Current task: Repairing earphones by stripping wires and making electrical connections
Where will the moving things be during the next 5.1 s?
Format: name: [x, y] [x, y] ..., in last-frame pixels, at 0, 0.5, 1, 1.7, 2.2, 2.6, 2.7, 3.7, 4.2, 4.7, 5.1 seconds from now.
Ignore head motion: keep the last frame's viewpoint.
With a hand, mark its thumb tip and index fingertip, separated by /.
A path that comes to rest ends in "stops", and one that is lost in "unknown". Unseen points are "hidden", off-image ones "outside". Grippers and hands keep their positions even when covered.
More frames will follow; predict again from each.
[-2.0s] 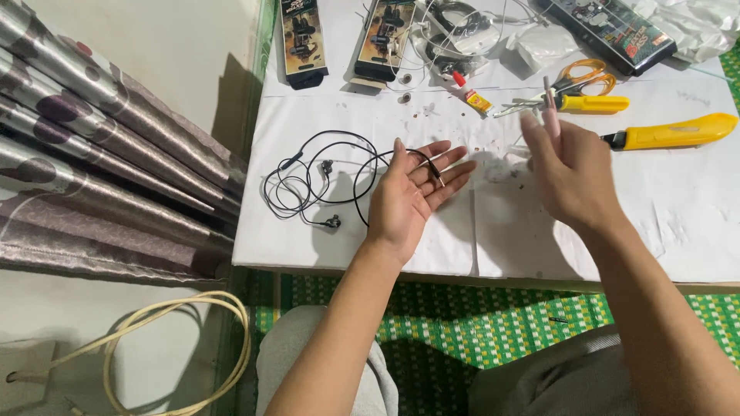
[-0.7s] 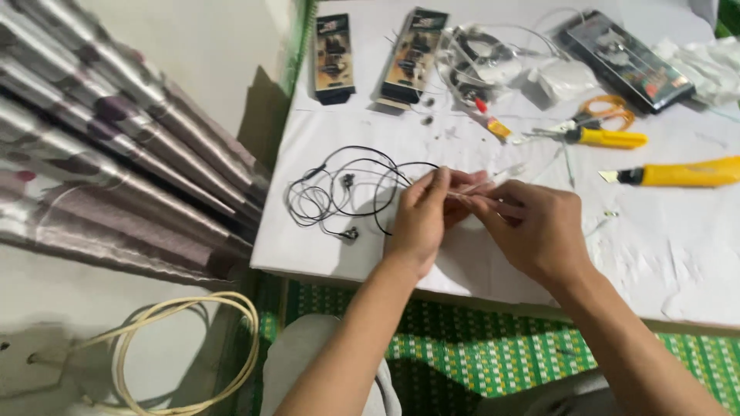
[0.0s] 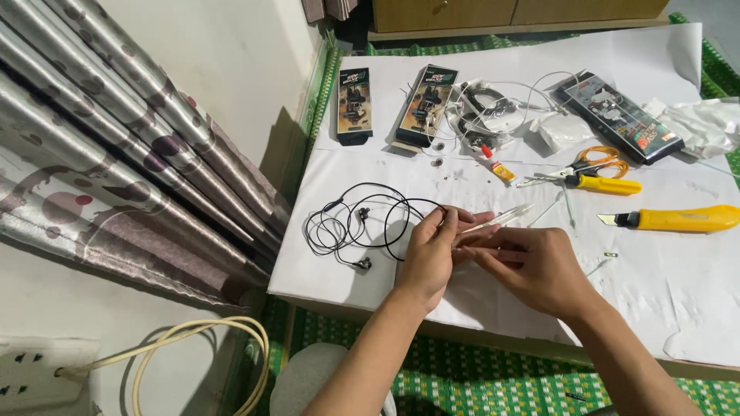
slim pink razor knife: [495, 251] [492, 249] [498, 242] [500, 247] [500, 243] [504, 244] [509, 240] [512, 217] [473, 216] stops
left hand: [448, 208]/[467, 219] [448, 210]/[466, 221] [458, 213]/[479, 225] [460, 216]/[476, 223] [453, 214]/[473, 220] [455, 217]/[478, 224] [456, 213]/[476, 223] [470, 232]/[474, 240] [452, 222]/[458, 204] [447, 220]/[438, 198] [446, 222]/[432, 198]
right hand: [471, 257]/[483, 260] [469, 256]/[488, 256] [490, 238]/[504, 249] [489, 253]/[504, 256] [490, 246]/[510, 255] [492, 247]/[515, 253] [489, 240]/[513, 243] [505, 216]/[503, 232] [475, 224]/[474, 232] [481, 227]/[483, 216] [487, 229]/[488, 222]

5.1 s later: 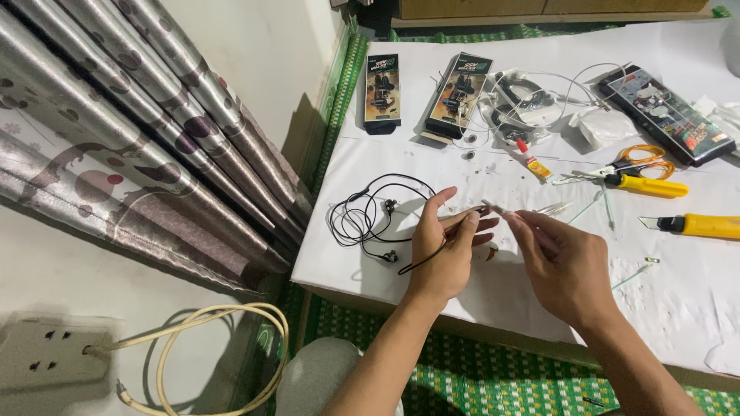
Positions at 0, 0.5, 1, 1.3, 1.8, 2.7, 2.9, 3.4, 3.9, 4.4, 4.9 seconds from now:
slim pink razor knife: [506, 215] [508, 217] [504, 222] [506, 220] [532, 209] [497, 218] [489, 217] [511, 204] [500, 214] [497, 219] [493, 219]
left hand: [473, 218]/[459, 192] [475, 218]/[461, 191] [473, 220]/[457, 190] [472, 220]/[457, 189] [474, 216]/[465, 213] [475, 221]/[465, 216] [472, 217]/[462, 215] [468, 213]/[461, 209] [473, 214]/[462, 210] [470, 217]/[462, 212] [462, 211]/[467, 196]
right hand: [516, 226]/[517, 220] [516, 229]/[519, 222] [512, 233]/[508, 234] [517, 228]/[502, 237] [549, 211]/[532, 225] [510, 238]/[503, 212] [498, 237]/[488, 217] [518, 213]/[507, 206] [512, 222]/[500, 214] [505, 228]/[498, 214] [507, 233]/[501, 215]

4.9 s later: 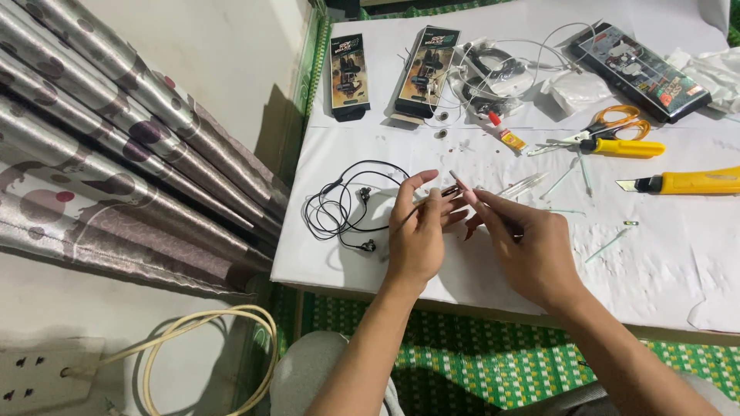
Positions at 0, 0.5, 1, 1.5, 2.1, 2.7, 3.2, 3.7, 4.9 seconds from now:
slim pink razor knife: [469, 196] [466, 201] [465, 203] [468, 203] [455, 208] [463, 200] [458, 198] [460, 202] [447, 201]
left hand: [437, 191]/[442, 175] [433, 195]/[439, 174] [432, 194]/[439, 175] [439, 195]/[449, 178] [440, 192]/[448, 179] [439, 196]/[447, 173] [434, 194]/[439, 174] [432, 194]/[441, 173] [436, 203]/[384, 171]
right hand: [484, 210]/[477, 192] [472, 211]/[466, 195] [474, 216]/[465, 199] [481, 220]/[473, 203] [469, 229]/[458, 209] [472, 221]/[465, 202] [471, 223]/[460, 204] [473, 221]/[465, 204] [466, 222]/[456, 202]

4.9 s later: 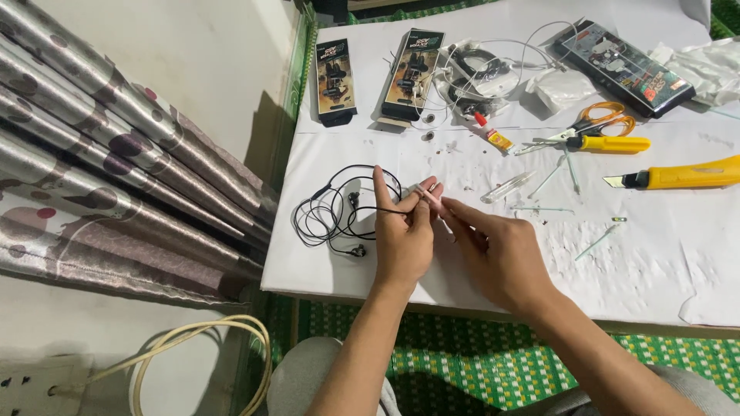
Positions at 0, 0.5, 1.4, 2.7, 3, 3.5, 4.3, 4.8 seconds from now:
slim pink razor knife: [435, 202] [442, 197] [454, 193] [446, 211] [447, 206] [441, 212] stops
left hand: [424, 204]/[372, 174] [432, 208]/[374, 172] [418, 187]/[391, 172] [412, 194]/[415, 177] [410, 193]/[411, 177] [411, 192]/[414, 174] [409, 192]/[413, 176] [420, 197]/[421, 175]
right hand: [454, 222]/[444, 202] [458, 211]/[450, 195] [472, 190]/[454, 205] [461, 200]/[447, 230] [464, 201]/[447, 227] [457, 209]/[442, 225] [454, 218]/[447, 225] [450, 227]/[446, 226]

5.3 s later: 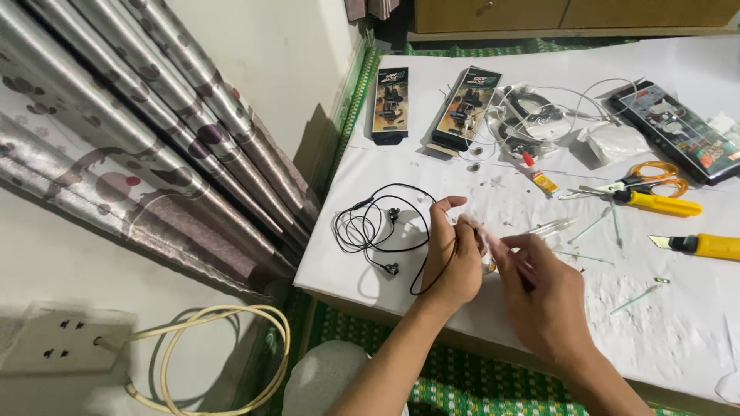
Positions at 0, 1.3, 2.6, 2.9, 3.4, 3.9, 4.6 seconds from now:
slim pink razor knife: [495, 243] [511, 253] [502, 250] [502, 251] [506, 255] [510, 258] [500, 253]
left hand: [466, 222]/[466, 203] [467, 218]/[469, 203] [470, 223]/[474, 204] [471, 220]/[476, 205] [481, 215]/[479, 206] [486, 219]/[478, 209] [491, 227]/[481, 206]

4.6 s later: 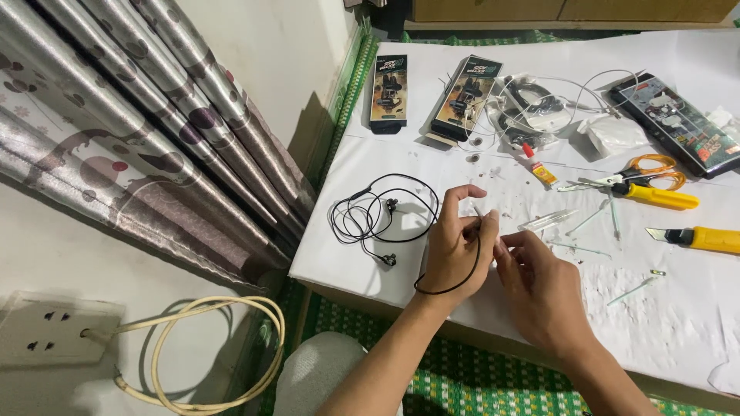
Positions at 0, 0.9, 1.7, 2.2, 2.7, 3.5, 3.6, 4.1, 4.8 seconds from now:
black wired earphones: [387, 220] [393, 216] [402, 211] [398, 209] [410, 213] [406, 219] [406, 218] [442, 224] [408, 220]
slim pink razor knife: [502, 245] [520, 243] [523, 241] [521, 239] [542, 240] [544, 234] [546, 234] [564, 216] [516, 217]
left hand: [494, 218]/[485, 197] [495, 217]/[507, 216] [497, 215]/[511, 216] [495, 212]/[509, 213] [508, 217]/[513, 205] [526, 220]/[528, 199] [525, 220]/[531, 202] [452, 187]/[459, 195] [472, 212]/[483, 238]
right hand: [497, 250]/[500, 254] [704, 187]/outside outside unknown

